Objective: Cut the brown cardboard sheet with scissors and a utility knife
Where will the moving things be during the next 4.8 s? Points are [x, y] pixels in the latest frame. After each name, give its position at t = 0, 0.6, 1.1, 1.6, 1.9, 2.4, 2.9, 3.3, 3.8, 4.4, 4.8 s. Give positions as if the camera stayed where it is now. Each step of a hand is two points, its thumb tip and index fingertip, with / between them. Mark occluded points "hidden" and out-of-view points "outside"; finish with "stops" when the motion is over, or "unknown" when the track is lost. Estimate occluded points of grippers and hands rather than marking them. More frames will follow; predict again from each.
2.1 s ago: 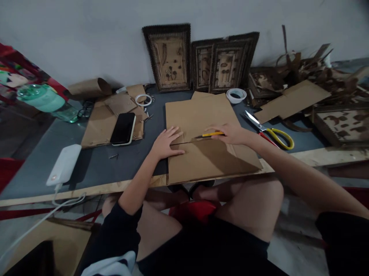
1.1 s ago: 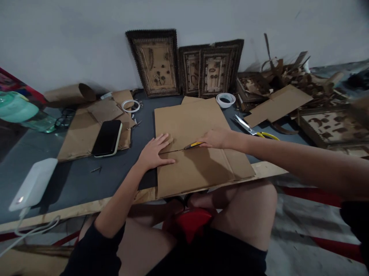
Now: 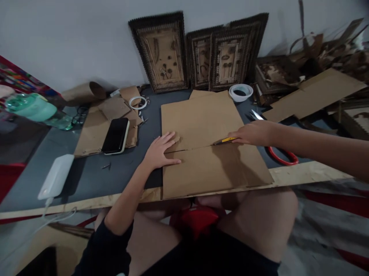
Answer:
large creased brown cardboard sheet: [208, 138] [206, 139] [205, 143] [192, 138] [190, 139] [185, 137] stops
yellow utility knife: [228, 140] [260, 128] [249, 142] [268, 140] [289, 156] [262, 155] [194, 171] [189, 172] [184, 173] [198, 170] [214, 170]
left hand: [182, 162]/[179, 138] [182, 161]/[179, 138] [174, 160]/[171, 143] [148, 163]/[131, 148] [159, 172]/[118, 161] [162, 173]/[124, 169] [164, 177]/[114, 168] [164, 170]/[114, 166] [165, 173]/[114, 166] [165, 177]/[115, 167] [164, 176]/[116, 168]
right hand: [232, 141]/[230, 140] [258, 135]/[258, 130] [245, 144]/[248, 153] [260, 141]/[254, 144] [275, 157]/[266, 148] [248, 164]/[243, 137] [202, 177]/[204, 164] [196, 176]/[201, 165] [194, 174]/[199, 168] [215, 172]/[215, 170] [231, 172]/[226, 169]

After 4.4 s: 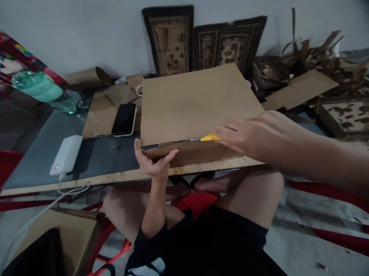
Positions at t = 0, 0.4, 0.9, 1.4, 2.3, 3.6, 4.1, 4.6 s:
large creased brown cardboard sheet: [195, 113] [196, 115] [197, 114] [197, 117] [208, 116] [203, 113] stops
yellow utility knife: [210, 138] [224, 138] [253, 133] [277, 154] [274, 150] hidden [246, 133] [281, 129]
left hand: [179, 149]/[135, 140] [178, 149]/[135, 140] [178, 149]/[136, 138] [179, 146]/[140, 138] stops
right hand: [226, 136]/[223, 138] [238, 135]/[233, 138] [269, 132]/[257, 132] [279, 151]/[268, 153] [265, 154]/[262, 140] unknown

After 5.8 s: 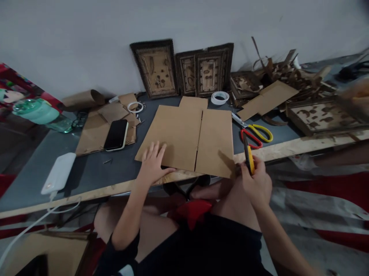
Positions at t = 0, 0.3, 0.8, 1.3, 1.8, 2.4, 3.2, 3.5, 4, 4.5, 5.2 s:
large creased brown cardboard sheet: [191, 140] [192, 139] [195, 133] [188, 158] [183, 155] [167, 154] [179, 156] [185, 150] [187, 153] stops
yellow utility knife: [249, 157] [245, 156] [248, 130] [241, 136] [228, 148] [173, 169] [237, 120] [231, 135] [221, 135] [213, 139] [214, 135]
left hand: [176, 167]/[166, 145] [174, 167]/[163, 150] [163, 165]/[151, 149] [157, 182]/[154, 174] [156, 173]/[145, 165] [149, 170]/[149, 164] [142, 175]/[141, 169] [151, 168]/[131, 159] [181, 137]/[183, 135] [185, 129]/[188, 116] [181, 129]/[190, 121]
right hand: [244, 161]/[250, 155] [234, 162]/[242, 158] [238, 144]/[244, 135] [237, 145]/[238, 137] [231, 151]/[224, 147] [176, 175]/[176, 173] [221, 135]/[226, 127] [226, 136]/[228, 140] [219, 140]/[217, 140] [211, 143]/[211, 139] [214, 147]/[214, 137]

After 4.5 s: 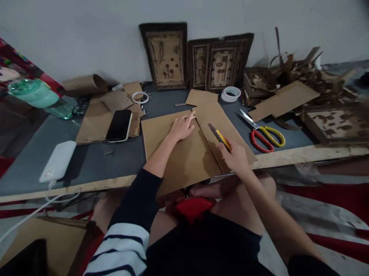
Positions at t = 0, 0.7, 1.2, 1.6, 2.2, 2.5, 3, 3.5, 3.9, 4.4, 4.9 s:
large creased brown cardboard sheet: [193, 150] [193, 149] [192, 147] [192, 140] [192, 138] [191, 139] [191, 139] [192, 138] [191, 136] [192, 137] [194, 138]
yellow utility knife: [221, 139] [224, 135] [210, 143] [202, 129] [207, 135] [213, 146] [255, 132] [250, 134] stops
left hand: [192, 125]/[196, 111] [188, 124]/[198, 117] [190, 124]/[197, 117] [190, 117]/[195, 113] [189, 117]/[194, 111] [189, 116]/[194, 111] [191, 121]/[193, 114] [186, 178]/[190, 159] [182, 177]/[189, 160] stops
right hand: [220, 143]/[220, 138] [224, 147]/[224, 137] [213, 151]/[214, 145] [207, 139]/[205, 128] [211, 145]/[210, 136] [219, 159]/[218, 147] [249, 142]/[255, 131] [212, 148]/[223, 130] [211, 149]/[222, 126] [222, 139]/[217, 133] unknown

